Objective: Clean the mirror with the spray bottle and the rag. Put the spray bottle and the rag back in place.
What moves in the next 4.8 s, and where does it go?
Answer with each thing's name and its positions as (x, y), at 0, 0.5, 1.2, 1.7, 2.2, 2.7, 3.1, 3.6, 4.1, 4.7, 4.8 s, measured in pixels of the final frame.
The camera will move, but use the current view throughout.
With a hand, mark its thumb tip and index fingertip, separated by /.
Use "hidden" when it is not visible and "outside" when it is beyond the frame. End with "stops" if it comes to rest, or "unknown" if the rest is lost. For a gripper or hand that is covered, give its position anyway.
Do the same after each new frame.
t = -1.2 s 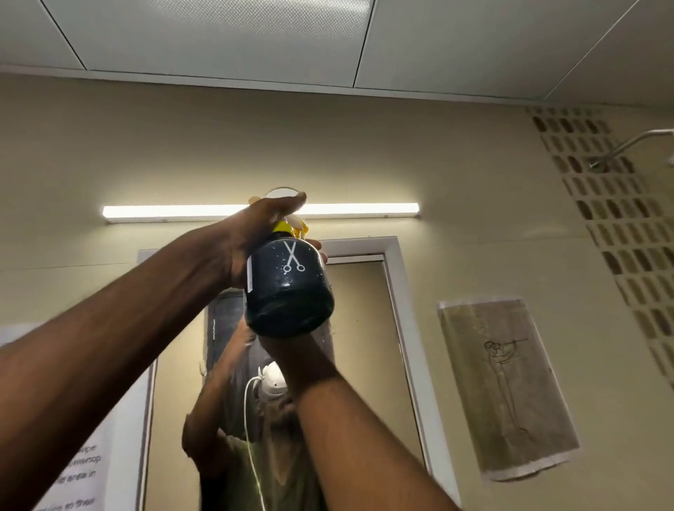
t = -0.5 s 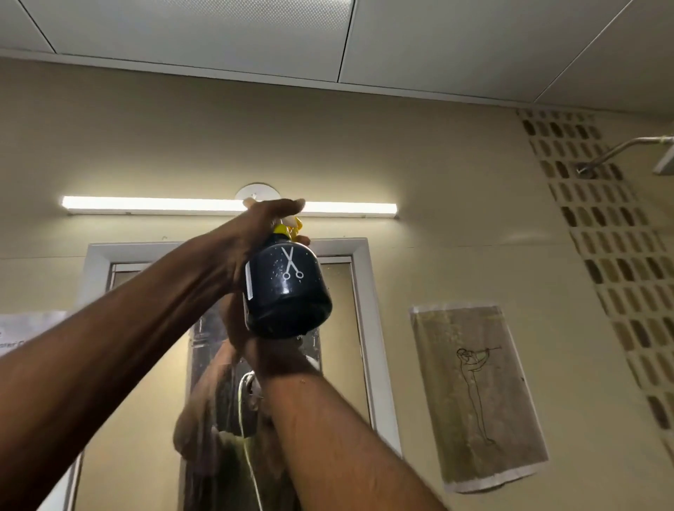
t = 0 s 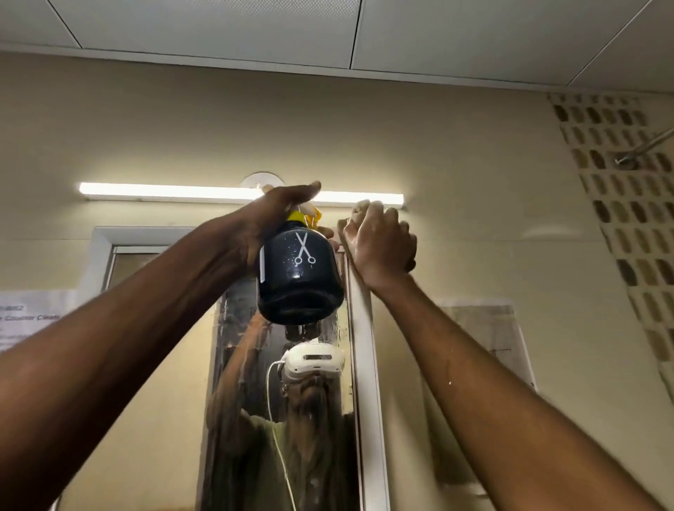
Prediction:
black spray bottle with white and yellow nozzle: (299, 263) (302, 309) (279, 490) outside outside outside hidden hidden hidden hidden hidden
brown rag: (356, 219) (354, 276) (362, 457) outside outside outside outside hidden hidden hidden hidden
left hand: (325, 189)/(326, 229) (328, 234)/(330, 278) (302, 371)/(304, 396) outside outside outside outside unknown
right hand: (350, 219)/(369, 211) (341, 284)/(358, 266) (350, 470)/(373, 448) outside/(338, 509) outside outside outside unknown

